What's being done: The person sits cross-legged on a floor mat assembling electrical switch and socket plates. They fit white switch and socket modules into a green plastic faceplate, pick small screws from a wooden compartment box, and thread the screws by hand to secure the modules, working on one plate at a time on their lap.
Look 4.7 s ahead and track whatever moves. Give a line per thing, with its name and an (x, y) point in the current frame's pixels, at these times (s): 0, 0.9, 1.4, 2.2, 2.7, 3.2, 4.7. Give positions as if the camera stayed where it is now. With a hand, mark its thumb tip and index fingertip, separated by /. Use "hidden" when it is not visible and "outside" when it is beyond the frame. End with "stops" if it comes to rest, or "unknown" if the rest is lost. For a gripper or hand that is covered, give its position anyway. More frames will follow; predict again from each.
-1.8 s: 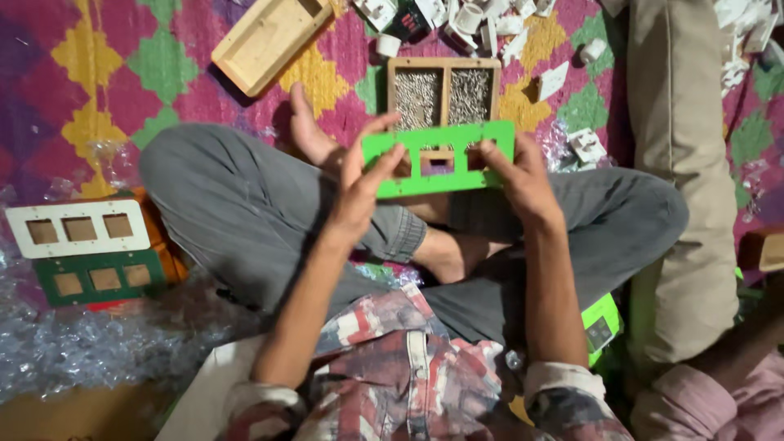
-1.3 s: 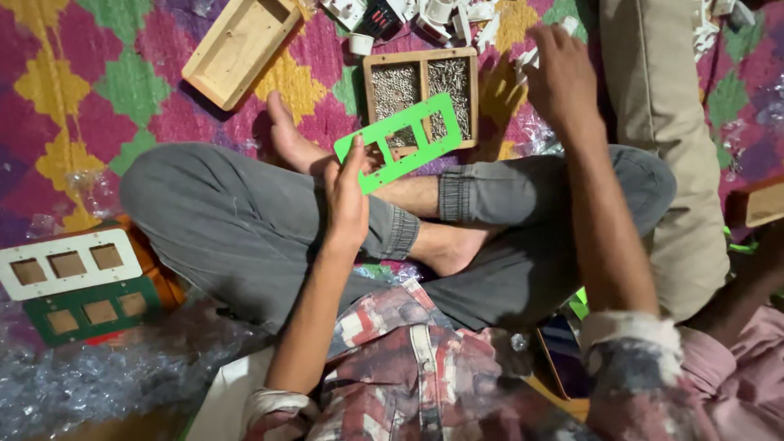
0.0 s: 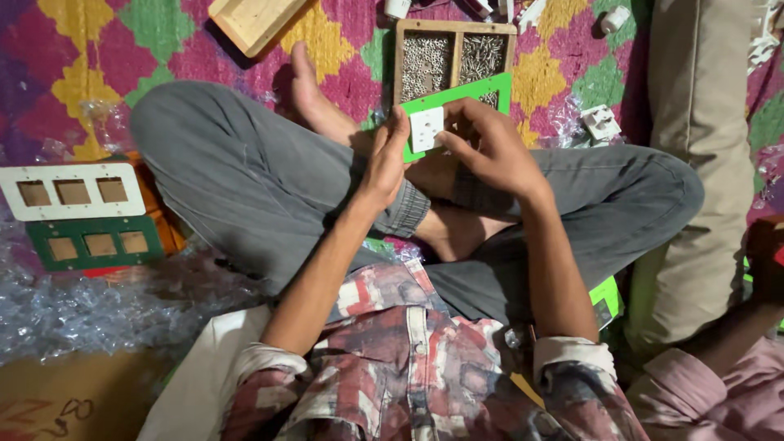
green three-slot plastic faceplate: (454, 115) (461, 112) (450, 107) (461, 121) (469, 120) (466, 117) (427, 120)
white square socket module: (426, 129) (435, 108) (413, 99) (428, 119) (441, 117) (440, 114) (412, 131)
left hand: (398, 110)/(427, 109) (435, 116)/(432, 105) (417, 112)/(419, 105) (429, 122)/(433, 111) (439, 122)/(441, 112) (436, 118)/(438, 112) (394, 124)/(395, 111)
right hand: (439, 139)/(442, 120) (507, 66)/(508, 45) (483, 57)/(485, 51) (483, 87)/(485, 79) (463, 108)/(465, 97) (464, 106)/(470, 93) (453, 129)/(455, 118)

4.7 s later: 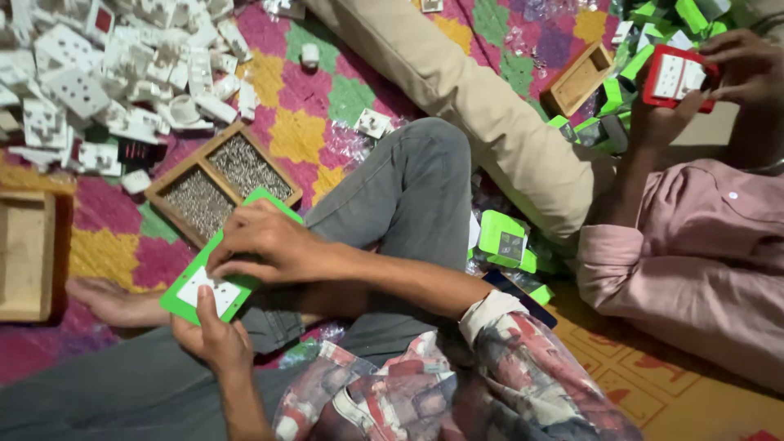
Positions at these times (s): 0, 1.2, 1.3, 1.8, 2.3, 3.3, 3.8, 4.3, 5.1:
green three-slot plastic faceplate: (233, 257) (241, 258) (241, 259) (244, 259) (237, 264) (246, 267) (227, 288) (220, 295) (213, 303)
white square socket module: (208, 294) (220, 293) (220, 292) (226, 295) (219, 296) (233, 293) (218, 307) (213, 312) (206, 318)
left hand: (202, 289)/(197, 276) (221, 286)/(211, 278) (219, 287)/(212, 280) (227, 287)/(218, 277) (222, 290)/(211, 284) (247, 297)/(229, 288) (222, 303)/(205, 285) (215, 311)/(198, 290) (216, 312)/(202, 292)
right hand: (221, 279)/(215, 270) (233, 291)/(227, 278) (233, 285)/(229, 273) (240, 291)/(234, 279) (234, 299)/(229, 286) (228, 298)/(228, 287) (219, 293)/(218, 286) (221, 301)/(216, 294) (208, 306)/(206, 301)

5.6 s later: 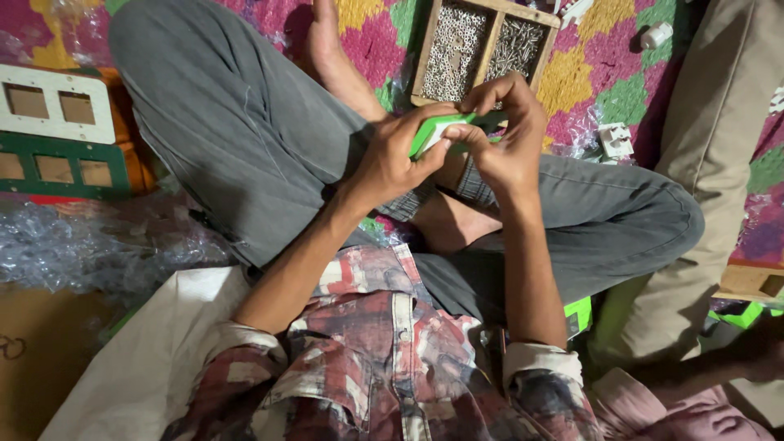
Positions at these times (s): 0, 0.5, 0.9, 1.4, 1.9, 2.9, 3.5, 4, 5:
green three-slot plastic faceplate: (456, 127) (485, 106) (495, 122) (423, 44) (387, 41) (401, 44) (397, 42) (394, 40) (386, 47)
white square socket module: (439, 135) (434, 95) (447, 117) (417, 102) (399, 98) (410, 101) (407, 105) (404, 106) (396, 102)
left hand: (447, 136)/(449, 105) (446, 116)/(422, 60) (467, 159)/(447, 96) (394, 102)/(419, 80) (348, 75)/(429, 74) (360, 77)/(426, 75) (358, 81)/(406, 71) (356, 77)/(410, 74) (345, 77)/(398, 59)
right hand: (439, 119)/(479, 103) (537, 85)/(541, 85) (549, 93)/(549, 92) (476, 92)/(476, 78) (451, 91)/(447, 85) (464, 104)/(471, 91) (441, 114)/(444, 99) (442, 113)/(448, 98) (422, 119)/(439, 105)

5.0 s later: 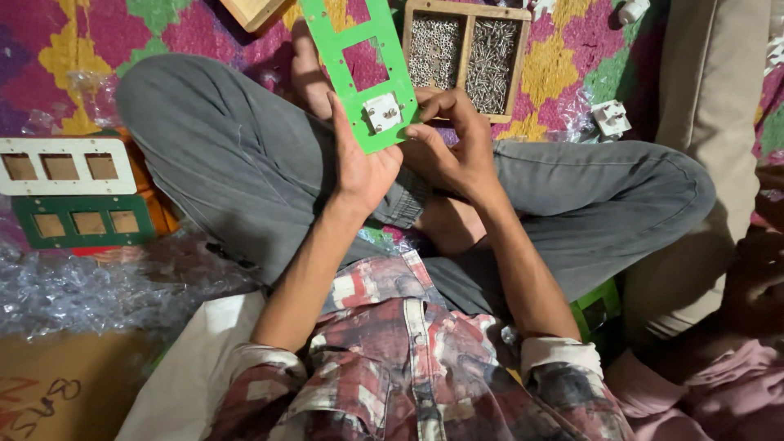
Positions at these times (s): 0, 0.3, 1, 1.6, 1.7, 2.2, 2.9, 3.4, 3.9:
green three-slot plastic faceplate: (364, 64) (362, 64) (360, 62) (361, 55) (386, 87) (423, 69) (419, 71) stops
white square socket module: (382, 113) (382, 113) (381, 113) (382, 110) (395, 116) (421, 123) stops
left hand: (330, 98)/(378, 73) (328, 98)/(379, 76) (331, 100)/(375, 80) (340, 98)/(375, 73) (379, 108)/(380, 77) (419, 122)/(423, 100) (418, 116)/(420, 99) (421, 123)/(422, 106) (422, 123)/(423, 106)
right hand: (408, 125)/(422, 109) (408, 125)/(422, 111) (407, 133)/(410, 106) (414, 138)/(426, 106) (423, 143)/(428, 100) (445, 124)/(439, 95) (489, 91)/(483, 84) (482, 88)/(488, 83) (489, 80)/(492, 70)

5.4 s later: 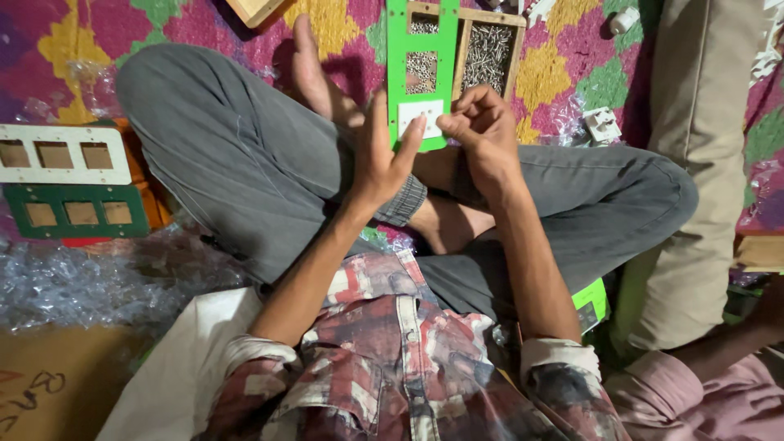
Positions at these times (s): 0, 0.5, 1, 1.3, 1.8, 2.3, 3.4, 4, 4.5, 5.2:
green three-slot plastic faceplate: (420, 71) (422, 135) (397, 136) (366, 123) (365, 124) (393, 132) (409, 135) (404, 132) stops
white square socket module: (420, 119) (467, 159) (401, 94) (360, 82) (360, 85) (393, 92) (412, 96) (404, 91) stops
left hand: (420, 117)/(407, 76) (438, 180)/(483, 134) (381, 113)/(409, 93) (335, 94)/(377, 83) (334, 94)/(375, 80) (365, 101)/(407, 99) (380, 97)/(426, 101) (368, 102)/(417, 97) (366, 95)/(411, 89) (364, 95)/(411, 87)
right hand: (442, 119)/(460, 109) (480, 121)/(486, 103) (468, 91)/(475, 77) (434, 84)/(432, 71) (430, 90)/(437, 77) (445, 107)/(449, 96) (431, 105)/(441, 99) (424, 123)/(437, 89) (421, 115)/(439, 90) (418, 112)/(439, 95)

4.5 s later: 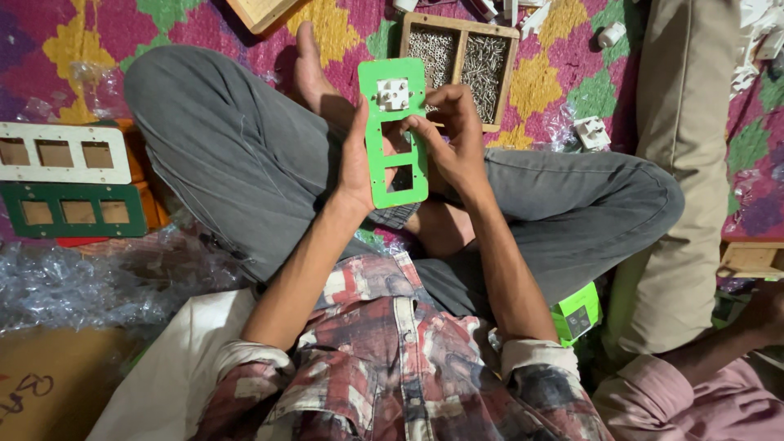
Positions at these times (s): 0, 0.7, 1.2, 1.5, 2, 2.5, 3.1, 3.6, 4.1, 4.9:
green three-slot plastic faceplate: (394, 135) (393, 134) (392, 134) (392, 133) (369, 85) (432, 120) (424, 112) (427, 106) (421, 107) (431, 88)
white square socket module: (392, 94) (390, 93) (390, 93) (390, 94) (341, 60) (393, 133) (394, 127) (399, 121) (392, 124) (398, 117)
white narrow switch module: hidden hidden hidden hidden hidden hidden hidden hidden outside (429, 107)
left hand: (358, 99)/(401, 94) (356, 98)/(402, 92) (354, 102)/(399, 91) (354, 99)/(401, 91) (309, 98)/(336, 60) (402, 117)/(420, 108) (404, 114)/(416, 113) (408, 110)/(418, 112) (401, 113)/(413, 117) (430, 122)/(421, 108)
right hand: (411, 119)/(428, 95) (408, 116)/(428, 99) (408, 118)/(415, 86) (409, 117)/(422, 101) (392, 152)/(398, 113) (506, 87)/(481, 97) outside outside outside (439, 124)/(442, 108)

